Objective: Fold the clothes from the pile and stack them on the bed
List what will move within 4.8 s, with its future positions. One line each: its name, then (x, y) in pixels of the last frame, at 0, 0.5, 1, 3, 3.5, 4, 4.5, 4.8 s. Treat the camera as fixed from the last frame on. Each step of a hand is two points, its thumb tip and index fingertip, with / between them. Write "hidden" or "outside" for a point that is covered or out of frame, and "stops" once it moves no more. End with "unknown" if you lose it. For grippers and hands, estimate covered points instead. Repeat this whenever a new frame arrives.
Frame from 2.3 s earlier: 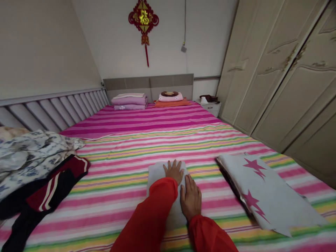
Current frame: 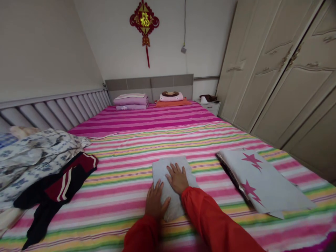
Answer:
folded light grey garment: (173, 186) (173, 186) (174, 184) (257, 173) stops
navy T-shirt with red sleeves: (57, 188) (57, 188) (57, 188) (57, 188) (57, 188) (57, 188) (92, 195) (122, 202)
left hand: (166, 197)/(163, 183) (166, 196)/(164, 184) (162, 185)/(151, 176) (246, 223)/(237, 217) (147, 211)/(142, 211) (75, 192)/(72, 191) unknown
right hand: (167, 173)/(167, 165) (179, 167)/(182, 160) (184, 186)/(186, 182) (221, 192)/(217, 181) (194, 196)/(194, 187) stops

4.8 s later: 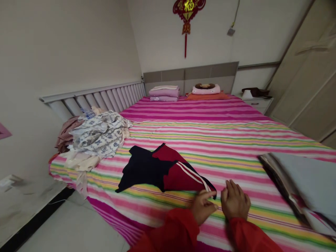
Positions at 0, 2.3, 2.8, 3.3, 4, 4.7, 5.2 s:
navy T-shirt with red sleeves: (160, 171) (171, 193) (177, 199) (188, 198) (197, 136) (190, 158) (188, 161)
left hand: (220, 208)/(218, 193) (193, 238)/(189, 226) (147, 196)/(148, 189) (144, 166)/(145, 161) (153, 132)/(155, 130) (154, 164)/(152, 164) (171, 171)/(172, 166)
right hand: (226, 188)/(225, 179) (209, 219)/(198, 228) (231, 219)/(219, 212) (242, 184)/(237, 179) (244, 142)/(243, 139) (235, 195)/(238, 195) (235, 190)/(232, 184)

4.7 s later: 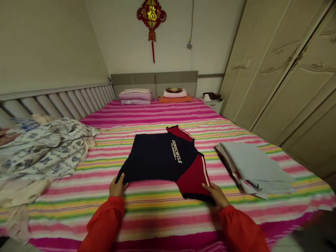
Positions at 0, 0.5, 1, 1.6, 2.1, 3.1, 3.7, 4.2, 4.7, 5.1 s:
left hand: (125, 173)/(124, 173) (144, 176)/(145, 171) (165, 175)/(166, 167) (185, 172)/(186, 164) (131, 166)/(129, 161) (141, 154)/(138, 149) (141, 154)/(138, 150) (140, 151)/(138, 148) (166, 142)/(166, 138) (137, 143)/(134, 140)
right hand: (199, 184)/(201, 183) (198, 179)/(196, 175) (193, 162)/(191, 157) (190, 162)/(190, 156) (191, 162)/(190, 156) (191, 162)/(189, 156) (178, 146)/(178, 142) (183, 146)/(184, 142) stops

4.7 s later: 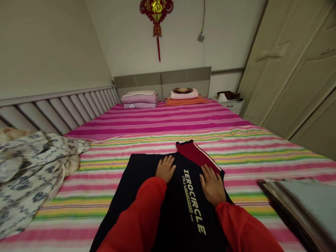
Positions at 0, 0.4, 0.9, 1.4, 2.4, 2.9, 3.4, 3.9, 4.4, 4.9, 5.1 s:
navy T-shirt with red sleeves: (169, 206) (169, 206) (169, 206) (169, 206) (166, 212) (167, 239) outside (168, 249) (170, 232) stops
left hand: (175, 166)/(175, 158) (134, 165)/(131, 160) (116, 228)/(116, 211) (118, 226)/(117, 212) unknown
right hand: (201, 174)/(201, 166) (201, 174)/(202, 166) (202, 174)/(202, 166) (199, 182)/(203, 173) outside outside outside (258, 250)/outside (228, 240)/(221, 242) outside/(189, 225) outside/(195, 230)

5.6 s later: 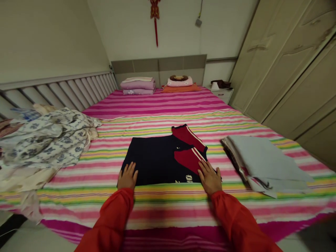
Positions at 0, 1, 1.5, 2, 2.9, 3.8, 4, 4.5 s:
left hand: (138, 171)/(138, 164) (153, 167)/(154, 160) (154, 168)/(154, 160) (154, 167)/(154, 159) (154, 166)/(153, 160) (129, 161)/(117, 156) (142, 155)/(137, 146) (158, 155)/(157, 149)
right hand: (199, 170)/(197, 162) (185, 134)/(189, 129) (182, 132)/(187, 130) (190, 154)/(191, 153) (203, 164)/(197, 160) (193, 169)/(192, 162) stops

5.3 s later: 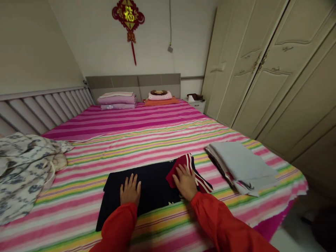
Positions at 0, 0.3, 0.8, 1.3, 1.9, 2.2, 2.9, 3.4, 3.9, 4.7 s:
left hand: (138, 183)/(136, 175) (138, 183)/(136, 175) (138, 184)/(136, 176) (139, 183)/(137, 175) (142, 182)/(140, 175) (169, 178)/(167, 169) (112, 186)/(110, 180) (165, 187)/(163, 177) (129, 199)/(128, 188) (138, 187)/(136, 179)
right hand: (174, 176)/(173, 169) (164, 172)/(164, 164) (181, 161)/(181, 155) (170, 173)/(171, 165) (192, 176)/(194, 169) (192, 176)/(194, 170) (192, 176)/(194, 170) (192, 176)/(194, 170) (193, 176)/(194, 170) (190, 174)/(191, 169)

